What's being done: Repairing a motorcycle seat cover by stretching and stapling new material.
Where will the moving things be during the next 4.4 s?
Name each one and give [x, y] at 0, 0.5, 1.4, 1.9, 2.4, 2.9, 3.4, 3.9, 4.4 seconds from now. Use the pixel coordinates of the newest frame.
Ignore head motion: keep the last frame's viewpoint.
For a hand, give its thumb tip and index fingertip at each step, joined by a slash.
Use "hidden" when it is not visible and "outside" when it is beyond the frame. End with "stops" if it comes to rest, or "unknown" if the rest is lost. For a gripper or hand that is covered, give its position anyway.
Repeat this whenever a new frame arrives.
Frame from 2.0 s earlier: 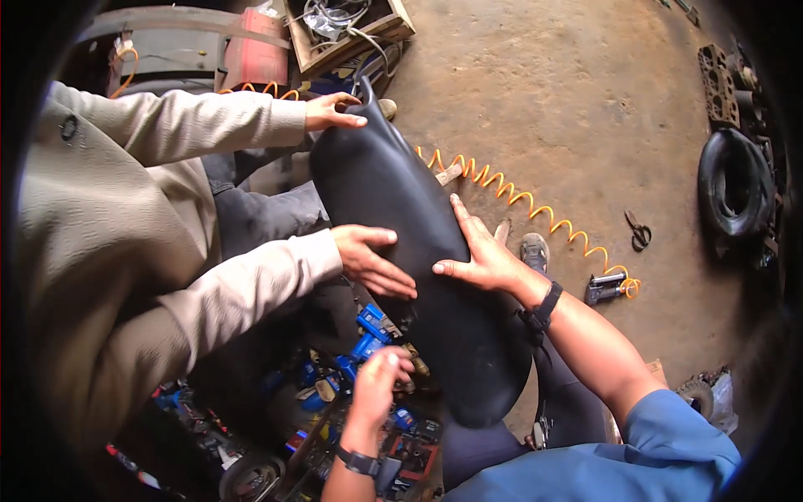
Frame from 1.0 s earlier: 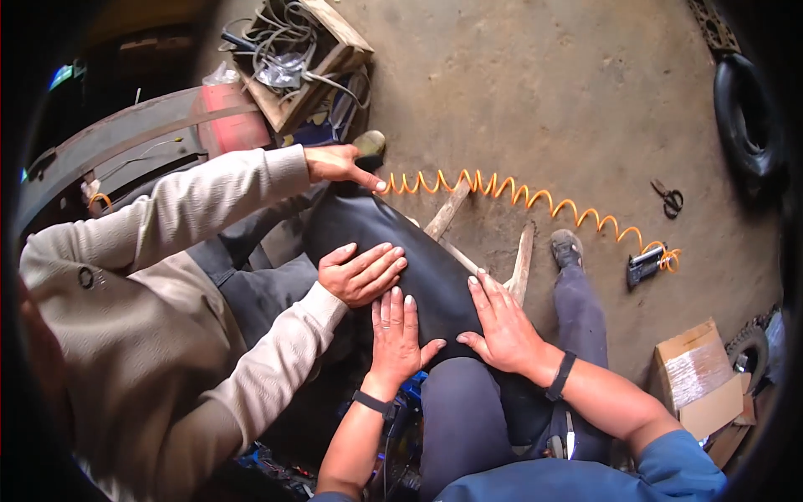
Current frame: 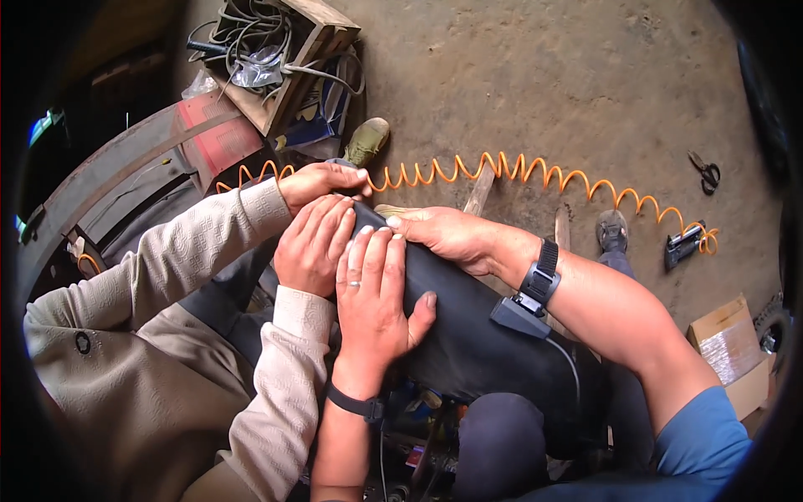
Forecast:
black motorcycle seat: [462, 333] [465, 327] [469, 331] [461, 321] [459, 320] [471, 333] [476, 335] [479, 343] [473, 338]
left hand: [434, 290]/[398, 236] [400, 235]/[398, 223] [414, 206]/[390, 227] [396, 179]/[379, 197] [370, 218]/[377, 206] [398, 228]/[396, 224] [407, 210]/[388, 225] [417, 187]/[383, 216] [409, 165]/[398, 197]
right hand: [388, 217]/[380, 240] [369, 199]/[358, 209] [409, 246]/[400, 254] [398, 225]/[386, 234] [381, 222]/[380, 231] [389, 229]/[387, 234] [417, 204]/[404, 210] [446, 346]/[448, 282] [430, 338]/[440, 267]

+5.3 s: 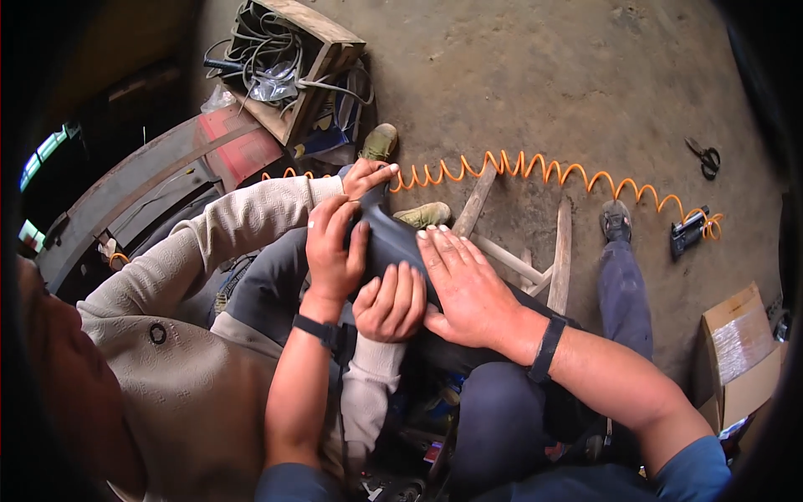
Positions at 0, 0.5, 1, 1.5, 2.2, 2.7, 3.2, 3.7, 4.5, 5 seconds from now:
black motorcycle seat: [464, 314] [464, 319] [467, 322] [450, 316] [451, 311] [464, 314] [463, 335] [456, 322] [459, 328] [456, 315]
left hand: [362, 224]/[357, 205] [399, 241]/[398, 226] [402, 174]/[404, 181] [269, 126]/[318, 100] [380, 213]/[380, 203] [388, 198]/[395, 201] [393, 192]/[408, 198] [385, 171]/[402, 179] [405, 200]/[413, 188] [379, 148]/[400, 152]
right hand: [428, 305]/[430, 234] [426, 303]/[425, 242] [382, 268]/[396, 239] [365, 218]/[392, 220] [381, 187]/[387, 201] [401, 196]/[392, 219] [421, 292]/[414, 240] [378, 243]/[396, 225] [385, 262]/[409, 226] [370, 219]/[380, 222]

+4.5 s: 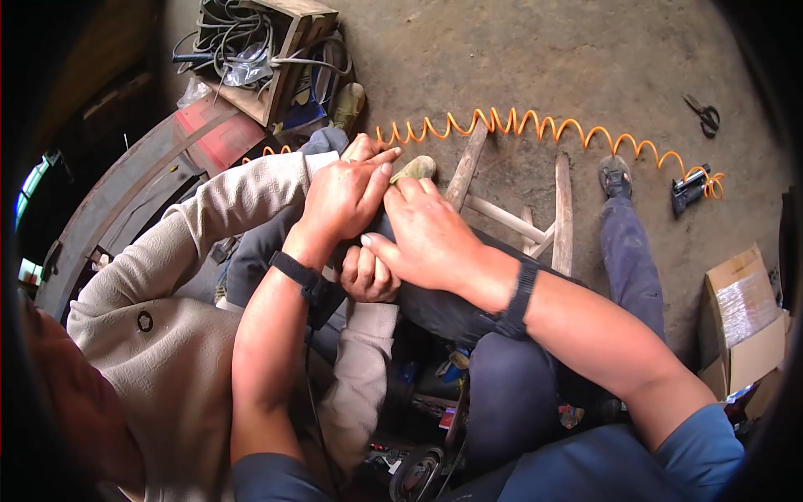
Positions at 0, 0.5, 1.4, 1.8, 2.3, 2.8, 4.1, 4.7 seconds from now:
black motorcycle seat: [458, 299] [454, 286] [441, 278] [441, 278] [450, 271] [478, 286] [461, 273] [498, 296]
left hand: [387, 167]/[395, 154] [352, 114]/[377, 117] [271, 117]/[295, 113] [336, 147]/[353, 150] [367, 156]/[366, 172] [373, 145]/[379, 161] [369, 146]/[351, 171] [356, 151]/[341, 173]
right hand: [372, 236]/[393, 194] [351, 192]/[364, 194] [331, 170]/[359, 176] [349, 151]/[360, 173] [390, 129]/[374, 169] [628, 328]/[620, 300] [426, 221]/[436, 166] [630, 362]/[636, 311]

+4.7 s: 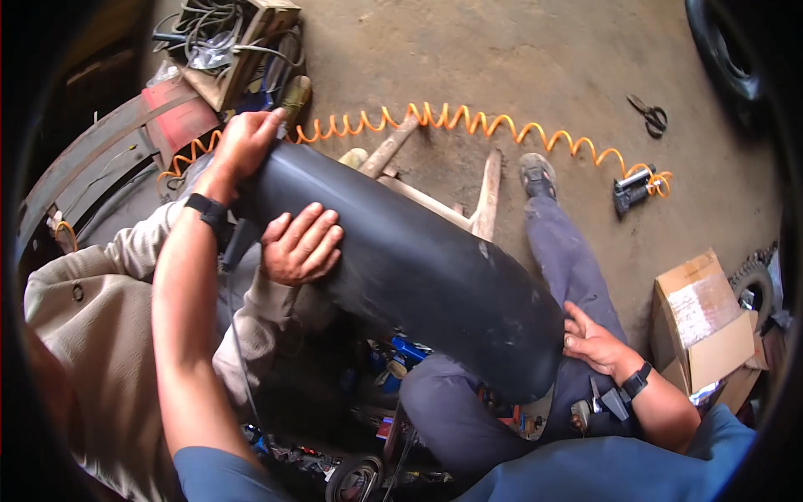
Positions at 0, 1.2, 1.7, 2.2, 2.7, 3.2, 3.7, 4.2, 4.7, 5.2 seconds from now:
black motorcycle seat: [408, 266] [308, 368] [327, 299] [364, 296] [374, 304] [377, 295] [381, 302] [379, 311] [383, 323] [383, 322]
left hand: [286, 120]/[272, 143] [225, 466]/[237, 451] [400, 433]/[385, 412] [447, 344]/[444, 344] [472, 319]/[460, 329] [474, 327]/[466, 325] [474, 325]/[469, 324] stops
right hand: [564, 350]/[570, 302] [656, 77]/[619, 7] [219, 55]/[201, 46] [273, 135]/[268, 150] [295, 213]/[267, 214] [289, 206]/[273, 184] [472, 323]/[447, 329] [457, 317]/[449, 320] [457, 326]/[440, 330] [445, 313]/[441, 323]

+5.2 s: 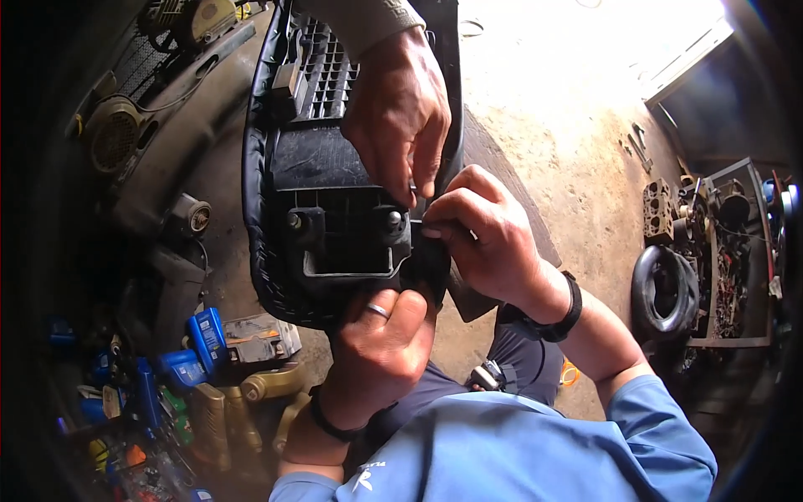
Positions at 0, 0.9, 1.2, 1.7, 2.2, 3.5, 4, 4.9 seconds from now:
black motorcycle seat: [345, 151] [405, 101] [390, 97] [403, 86] [388, 108] [341, 149] [354, 147] [340, 165]
pneumatic staple gun: [533, 382] [533, 382] [533, 382] [542, 374] [535, 386] [596, 298] [630, 255] [501, 161]
left hand: [413, 337]/[415, 317] [397, 312]/[400, 292] [368, 304]/[372, 281] [369, 280]/[350, 266] [372, 308]/[385, 288] [409, 317]/[423, 291] [414, 316]/[425, 290] [422, 319]/[421, 316]
right hand: [430, 228]/[430, 221] [552, 334]/[560, 323] [517, 366]/[531, 348] [565, 352]/[567, 347] [544, 392]/[545, 376] [590, 332]/[586, 311] [630, 314]/[612, 267] [552, 213]/[547, 208]

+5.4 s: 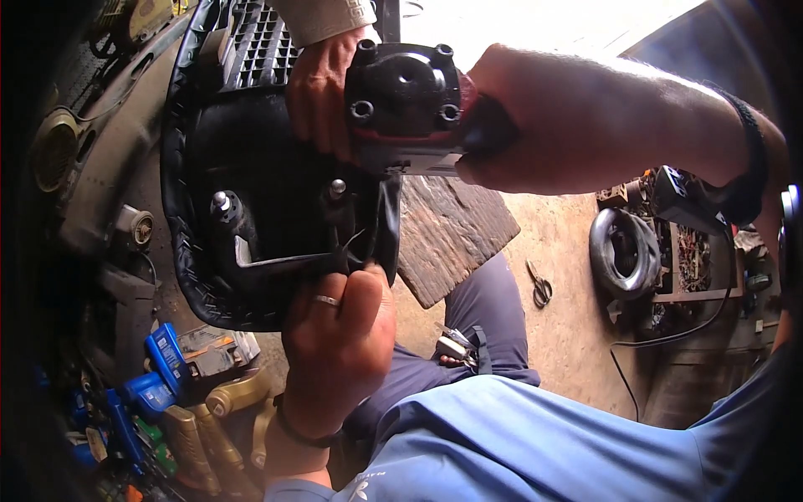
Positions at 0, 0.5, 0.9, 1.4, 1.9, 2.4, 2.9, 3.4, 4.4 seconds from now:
pneumatic staple gun: [408, 113] [499, 148] [404, 134] [410, 124] [478, 165] [473, 188] [368, 157] [462, 149] [394, 167]
left hand: [372, 289]/[367, 282] [369, 290]/[366, 282] [367, 291]/[365, 290] [363, 292]/[365, 278] [372, 292]/[375, 265] [373, 297]/[378, 267] [373, 291]/[370, 271] [372, 291]/[372, 272] [356, 293]/[357, 273]
right hand: [483, 169]/[491, 137] [529, 203]/[527, 186] [481, 189]/[494, 178] [489, 183]/[487, 182] [511, 226]/[512, 207] [504, 236]/[506, 223] [472, 202]/[491, 185] [533, 211]/[539, 204] [512, 239]/[526, 218]

